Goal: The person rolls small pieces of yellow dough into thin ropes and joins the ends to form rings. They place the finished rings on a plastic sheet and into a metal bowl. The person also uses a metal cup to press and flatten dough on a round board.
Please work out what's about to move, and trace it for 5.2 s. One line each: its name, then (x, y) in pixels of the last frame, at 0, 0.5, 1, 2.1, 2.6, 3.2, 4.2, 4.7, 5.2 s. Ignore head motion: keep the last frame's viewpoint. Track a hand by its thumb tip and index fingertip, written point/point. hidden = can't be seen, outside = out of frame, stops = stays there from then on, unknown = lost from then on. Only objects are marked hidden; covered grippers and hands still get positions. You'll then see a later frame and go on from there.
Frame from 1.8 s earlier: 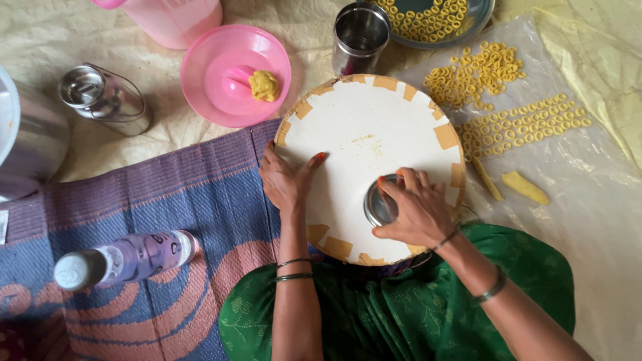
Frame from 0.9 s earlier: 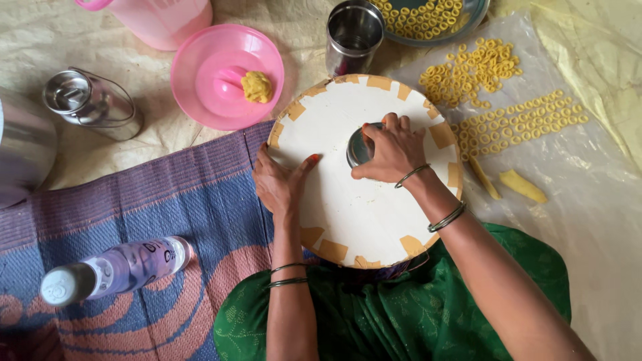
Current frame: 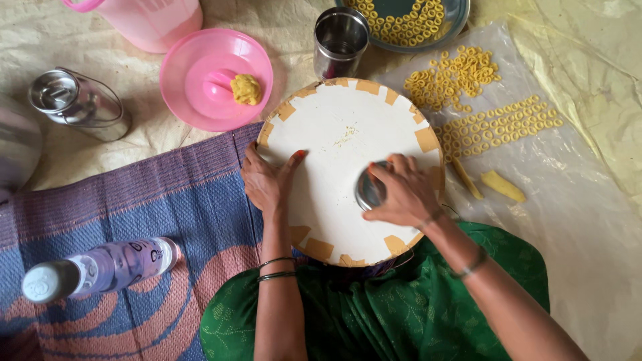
small steel cup: (377, 188) (372, 157) (388, 180) (368, 162) (363, 163) (375, 213) (383, 208) (376, 204) (374, 206)
left hand: (306, 155)/(252, 144) (308, 157)/(252, 147) (307, 157)/(252, 146) (307, 157)/(252, 146) (307, 157)/(251, 146) (306, 157)/(251, 147) (291, 158)/(249, 141) (327, 219)/(296, 173) (314, 190)/(295, 162)
right hand: (370, 219)/(373, 175) (363, 187)/(370, 147) (378, 211)/(383, 167) (362, 195)/(364, 149) (357, 194)/(358, 148) (374, 251)/(367, 197) (375, 241)/(377, 190) (368, 232)/(373, 192) (363, 231)/(374, 198)

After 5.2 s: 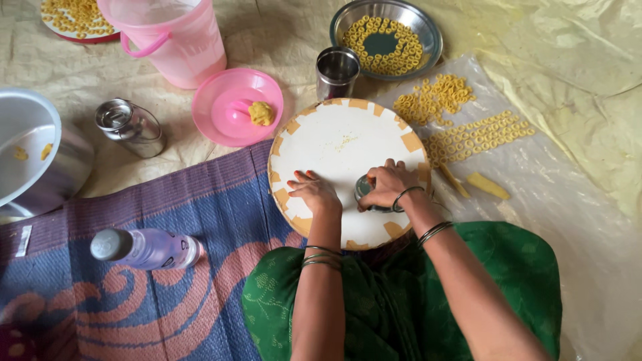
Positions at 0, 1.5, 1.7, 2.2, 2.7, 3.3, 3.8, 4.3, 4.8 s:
small steel cup: (372, 192) (359, 157) (375, 182) (371, 170) (352, 141) (392, 193) (363, 140) (405, 190) (367, 143)
left hand: (322, 190)/(305, 166) (317, 158)/(276, 148) (315, 157)/(275, 147) (313, 156)/(275, 147) (319, 156)/(275, 147) stops
right hand: (364, 212)/(372, 187) (353, 183)/(354, 144) (372, 210)/(372, 169) (366, 197)/(366, 155) (345, 163)/(350, 134) (388, 223)/(384, 178) (357, 163)/(360, 127) (402, 219)/(398, 175) (361, 165)/(365, 129)

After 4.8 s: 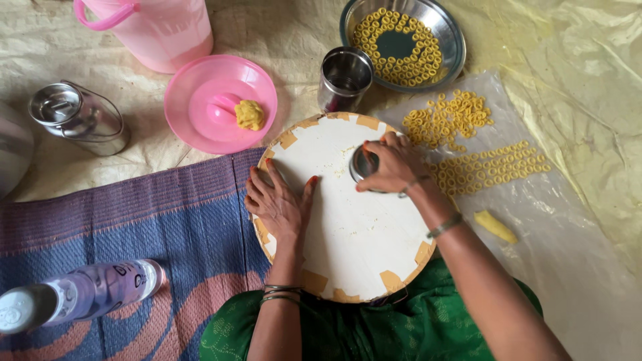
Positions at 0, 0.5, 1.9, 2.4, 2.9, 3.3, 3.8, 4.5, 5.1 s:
small steel cup: (370, 166) (388, 231) (380, 239) (370, 223) (340, 183) (394, 258) (339, 198) (377, 254) (328, 195)
left hand: (316, 178)/(265, 162) (315, 177)/(262, 161) (302, 168)/(296, 178) (308, 180)/(249, 162) stops
right hand: (361, 193)/(369, 149) (382, 267)/(381, 215) (375, 273)/(373, 227) (365, 257)/(363, 207) (335, 214)/(336, 167) (389, 295)/(382, 236) (337, 233)/(334, 182) (379, 291)/(368, 238) (327, 226)/(324, 182)

